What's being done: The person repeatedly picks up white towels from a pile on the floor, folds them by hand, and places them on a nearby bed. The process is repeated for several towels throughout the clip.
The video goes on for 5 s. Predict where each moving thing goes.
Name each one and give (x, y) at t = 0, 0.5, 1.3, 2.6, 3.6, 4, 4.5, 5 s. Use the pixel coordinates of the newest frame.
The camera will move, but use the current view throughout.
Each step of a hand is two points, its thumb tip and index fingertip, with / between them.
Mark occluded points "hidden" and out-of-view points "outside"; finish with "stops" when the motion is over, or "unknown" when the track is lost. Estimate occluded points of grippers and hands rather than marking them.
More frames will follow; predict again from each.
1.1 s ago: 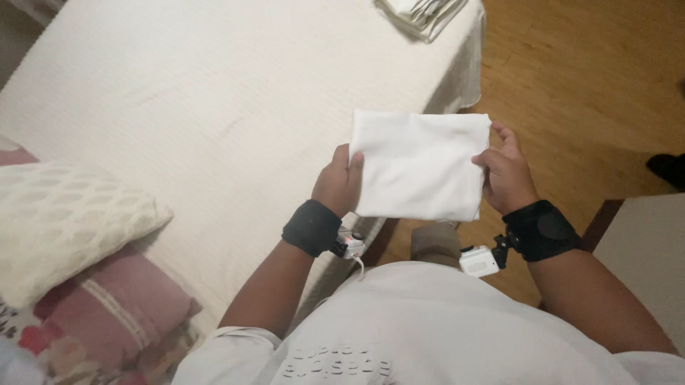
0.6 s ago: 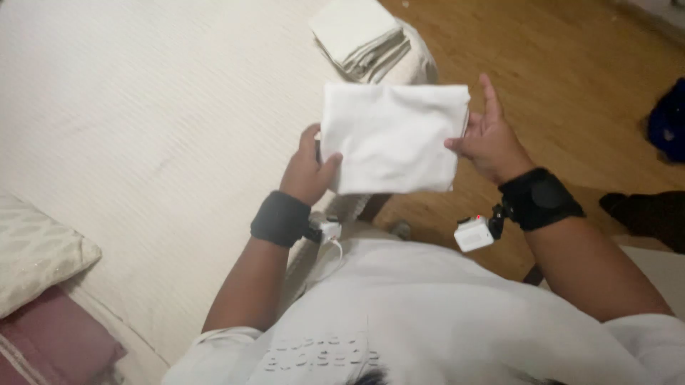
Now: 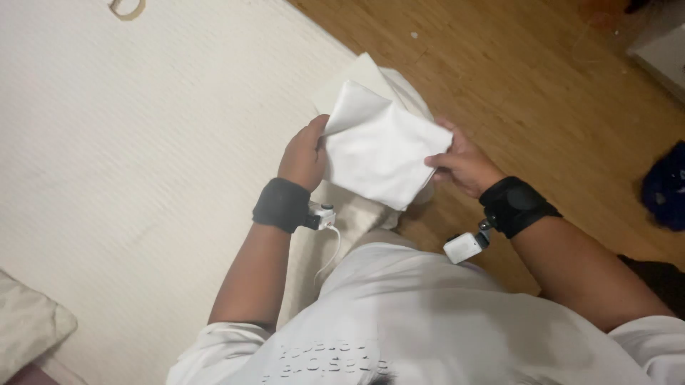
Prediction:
folded white towel: (382, 147) (374, 90) (343, 105) stops
left hand: (318, 141)/(327, 117) (342, 77)/(341, 52) (335, 147)/(329, 134) outside outside outside outside outside
right hand: (428, 160)/(436, 122) (411, 118)/(407, 115) (424, 113)/(423, 116) (415, 251)/(414, 234) outside outside outside outside

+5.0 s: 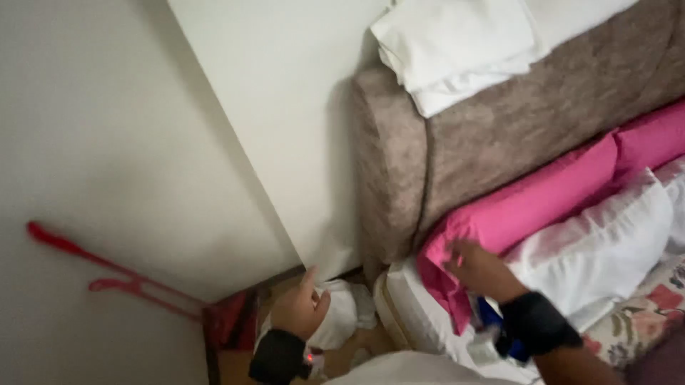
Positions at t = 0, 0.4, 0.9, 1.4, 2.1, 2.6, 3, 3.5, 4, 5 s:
folded white towel: (455, 35) (455, 35) (420, 61) (377, 215) (422, 342) outside outside hidden hidden hidden
left hand: (328, 289)/(315, 263) (314, 267)/(307, 248) (357, 252)/(359, 236) (399, 264)/(416, 225) (417, 334)/(451, 316) outside outside unknown
right hand: (450, 258)/(456, 246) (415, 116)/(442, 67) (421, 122)/(413, 92) (379, 304)/(367, 263) (468, 359)/(479, 351) outside outside unknown

